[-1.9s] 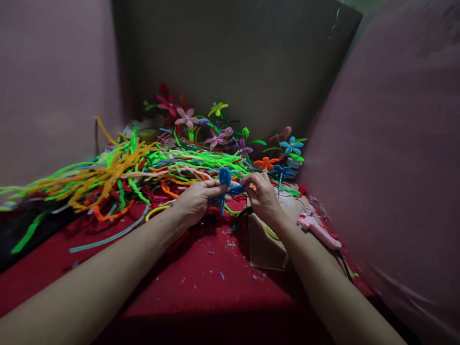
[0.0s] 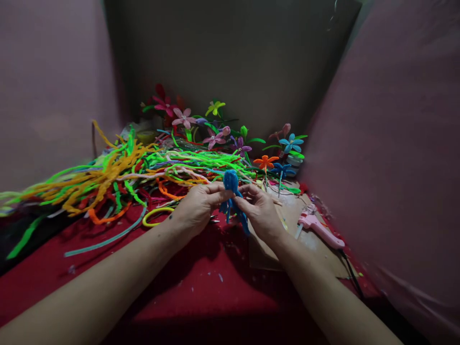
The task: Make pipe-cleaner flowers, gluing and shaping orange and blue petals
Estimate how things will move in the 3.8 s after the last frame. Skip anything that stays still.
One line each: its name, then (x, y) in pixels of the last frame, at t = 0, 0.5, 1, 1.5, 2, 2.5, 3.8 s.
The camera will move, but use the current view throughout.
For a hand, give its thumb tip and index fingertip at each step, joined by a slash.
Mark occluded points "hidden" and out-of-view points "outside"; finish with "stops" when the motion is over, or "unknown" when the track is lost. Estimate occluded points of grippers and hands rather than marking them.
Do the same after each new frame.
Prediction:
blue pipe-cleaner petal bunch: (231, 180) (227, 178) (231, 179) (228, 181) (236, 183) (237, 186) (239, 189)
blue pipe-cleaner petal: (238, 199) (235, 198) (246, 187) (254, 190) (255, 187) (247, 184) hidden
left hand: (237, 193)/(237, 195) (235, 190)/(235, 193) (236, 190)/(232, 199) (236, 197)/(238, 202) (236, 199)/(237, 207) (236, 202)/(230, 215) (239, 205)/(234, 217)
right hand: (233, 197)/(236, 197) (237, 203)/(232, 194) (243, 197)/(241, 188) (245, 198)/(243, 192) (245, 200)/(244, 197) (241, 195)/(238, 198) (240, 197)/(232, 189)

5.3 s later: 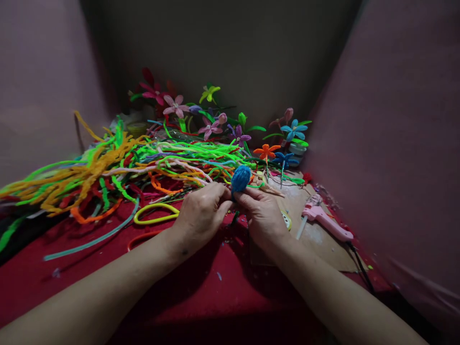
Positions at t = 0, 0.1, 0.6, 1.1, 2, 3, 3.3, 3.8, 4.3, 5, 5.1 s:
blue pipe-cleaner petal bunch: (240, 179) (240, 179) (234, 180) (228, 188) (227, 190) (236, 183) (234, 183) (233, 182) (228, 183) (226, 193) (222, 197)
left hand: (228, 202)/(228, 206) (231, 203)/(232, 208) (234, 195)/(231, 197) (228, 185)/(231, 175) (227, 183)/(228, 180) (200, 157)/(197, 148) (230, 189)/(230, 177) (237, 195)/(237, 187) (234, 200)/(234, 191) (233, 207)/(235, 179) (226, 214)/(233, 177)
right hand: (234, 194)/(229, 190) (235, 193)/(229, 189) (232, 196)/(225, 190) (231, 200)/(221, 196) (233, 198)/(230, 212) (242, 192)/(245, 197) (241, 194)/(241, 193) (238, 194)/(240, 194) (234, 201)/(232, 195) (234, 204)/(227, 209) (234, 204)/(226, 208)

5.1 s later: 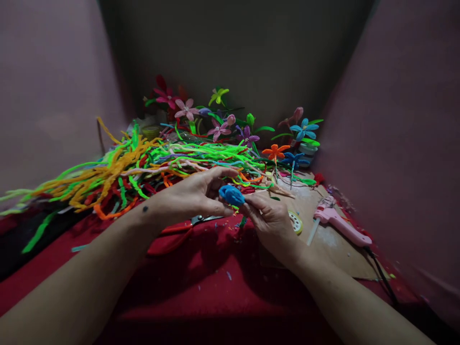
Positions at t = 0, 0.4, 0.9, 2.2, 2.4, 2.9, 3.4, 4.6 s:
blue pipe-cleaner petal bunch: (231, 196) (239, 191) (237, 192) (231, 199) (232, 196) (244, 186) (243, 183) (239, 189)
left hand: (236, 213)/(243, 177) (232, 180)/(228, 184) (235, 185)/(233, 189) (232, 182)/(230, 185) (216, 165)/(217, 166) (191, 150)/(183, 140) (244, 190)/(242, 187) (240, 191)/(239, 177)
right hand: (243, 203)/(236, 207) (248, 199)/(242, 200) (246, 201)/(239, 193) (237, 209)/(238, 223) (237, 209)/(242, 224) (246, 201)/(249, 208) (243, 198)/(239, 202) (241, 203)/(241, 217)

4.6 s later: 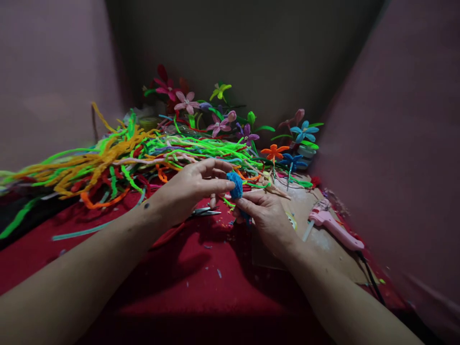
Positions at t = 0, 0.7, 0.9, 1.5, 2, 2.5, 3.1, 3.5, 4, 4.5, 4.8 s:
blue pipe-cleaner petal bunch: (235, 185) (229, 190) (229, 188) (229, 190) (235, 185) (241, 182) (237, 184) (238, 185) (236, 188) (232, 194) (229, 195)
left hand: (236, 186)/(236, 173) (233, 188)/(233, 184) (234, 185)/(235, 182) (236, 188)/(235, 185) (221, 164)/(215, 155) (237, 186)/(237, 183) (237, 191)/(242, 172) (234, 180)/(232, 176) (231, 186)/(229, 188) (230, 188)/(225, 188) (226, 188)/(223, 188)
right hand: (236, 200)/(235, 214) (235, 200)/(235, 217) (237, 198)/(233, 197) (237, 202)/(229, 208) (239, 198)/(237, 210) (240, 194)/(235, 202) (245, 196)/(236, 192) (250, 193)/(243, 192) (249, 194)/(241, 194) (236, 203)/(232, 212) (235, 205)/(231, 213)

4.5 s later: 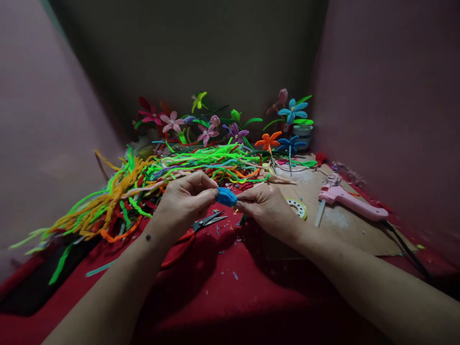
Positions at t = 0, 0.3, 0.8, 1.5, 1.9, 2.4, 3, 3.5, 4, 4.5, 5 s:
blue pipe-cleaner petal bunch: (226, 197) (224, 199) (227, 189) (241, 172) (238, 175) (229, 184) (235, 179) (229, 186) (242, 173) (247, 165) (251, 164)
left hand: (221, 192)/(216, 194) (218, 194)/(214, 194) (200, 170)/(199, 172) (212, 177)/(211, 188) (216, 177)/(211, 193) (226, 188)/(223, 196) (196, 170)/(187, 185) (223, 186)/(222, 189) (179, 160)/(172, 173) (207, 177)/(204, 171) (215, 180)/(216, 179)
right hand: (234, 204)/(233, 214) (235, 206)/(234, 215) (235, 201)/(239, 212) (241, 186)/(241, 189) (239, 190)/(242, 192) (238, 195)/(237, 204) (240, 195)/(246, 200) (234, 199)/(241, 207) (245, 187)/(243, 190) (251, 180)/(255, 185) (259, 179)/(265, 186)

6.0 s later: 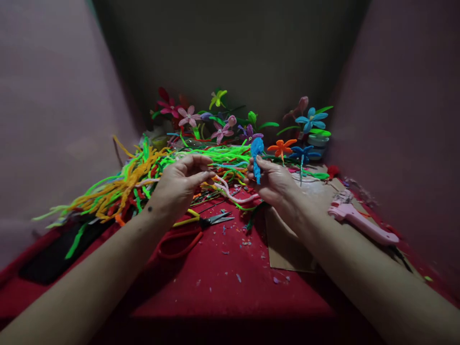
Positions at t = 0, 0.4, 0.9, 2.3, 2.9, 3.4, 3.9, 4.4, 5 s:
blue pipe-cleaner petal bunch: (257, 149) (260, 156) (255, 166) (262, 159) (267, 152) (267, 156) (260, 163) (239, 173) (231, 182)
thin dark wire stem: (208, 208) (208, 208) (208, 208) (187, 199) (255, 179) (241, 169) (233, 188) (217, 170) (212, 166)
left hand: (214, 173)/(212, 165) (196, 184)/(198, 188) (199, 202)/(195, 203) (210, 177)/(217, 174) (259, 183)/(262, 189) (249, 177)/(252, 180) (242, 184)/(239, 187) (234, 174)/(231, 164) (228, 174)/(226, 171)
right hand: (256, 154)/(257, 158) (256, 167)/(259, 170) (254, 177)/(254, 183) (258, 169)/(260, 173) (265, 164)/(263, 168) (259, 168)/(256, 166) (251, 177)/(250, 173) (238, 191)/(234, 193) (235, 193)/(229, 198)

